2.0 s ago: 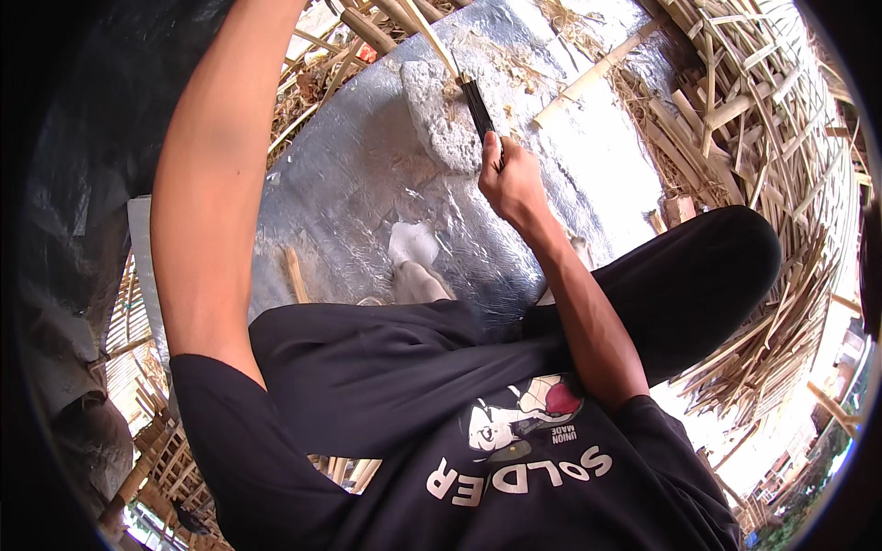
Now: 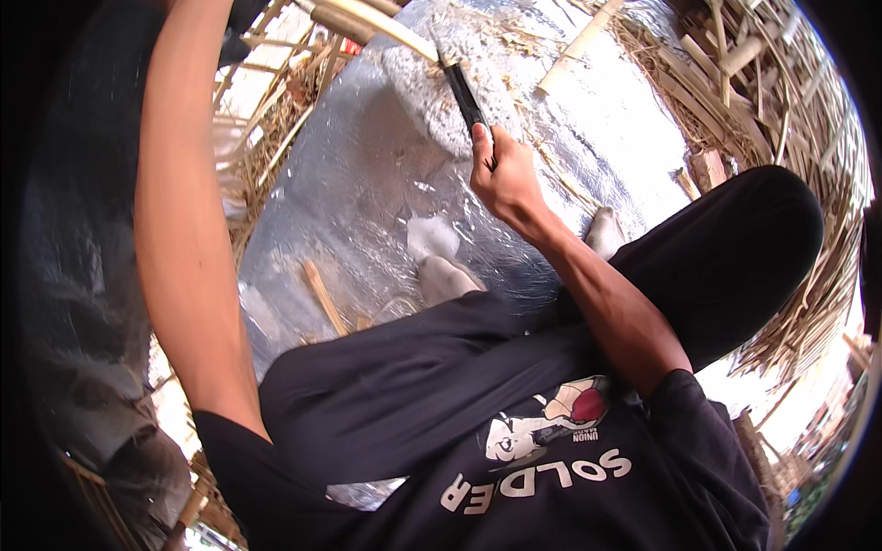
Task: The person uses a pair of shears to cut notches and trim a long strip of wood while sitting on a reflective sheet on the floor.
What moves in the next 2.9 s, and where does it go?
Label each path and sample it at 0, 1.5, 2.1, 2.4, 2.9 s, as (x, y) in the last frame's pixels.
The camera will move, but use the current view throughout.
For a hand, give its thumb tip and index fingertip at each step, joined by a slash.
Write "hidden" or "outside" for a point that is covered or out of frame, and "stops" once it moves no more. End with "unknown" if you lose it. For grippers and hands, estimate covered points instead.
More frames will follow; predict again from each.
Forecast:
black-handled cutting tool: (464, 99) (427, 116) (451, 103) (465, 101) (491, 103)
long pale bamboo strip: (361, 12) (278, 38) (268, 33) outside outside
right hand: (470, 120)/(481, 155) (435, 154)/(453, 170) (446, 138)/(458, 166) (473, 117)/(468, 145) (488, 101)/(482, 128)

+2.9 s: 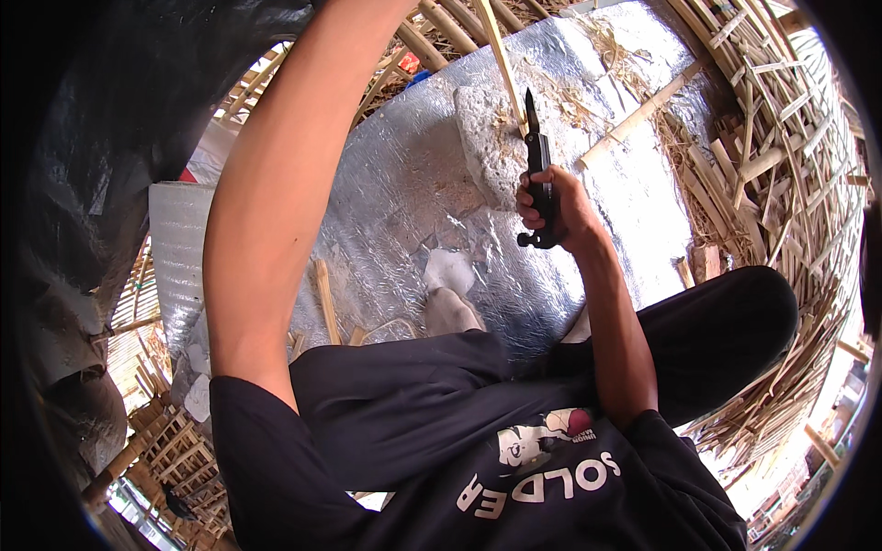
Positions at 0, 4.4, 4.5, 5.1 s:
black-handled cutting tool: (539, 165) (502, 135) (498, 136) (503, 157)
long pale bamboo strip: (492, 30) (431, 16) (428, 16) (412, 18)
right hand: (537, 163)/(525, 185) (510, 137)/(495, 181) (515, 137)/(500, 181) (488, 159)/(503, 185)

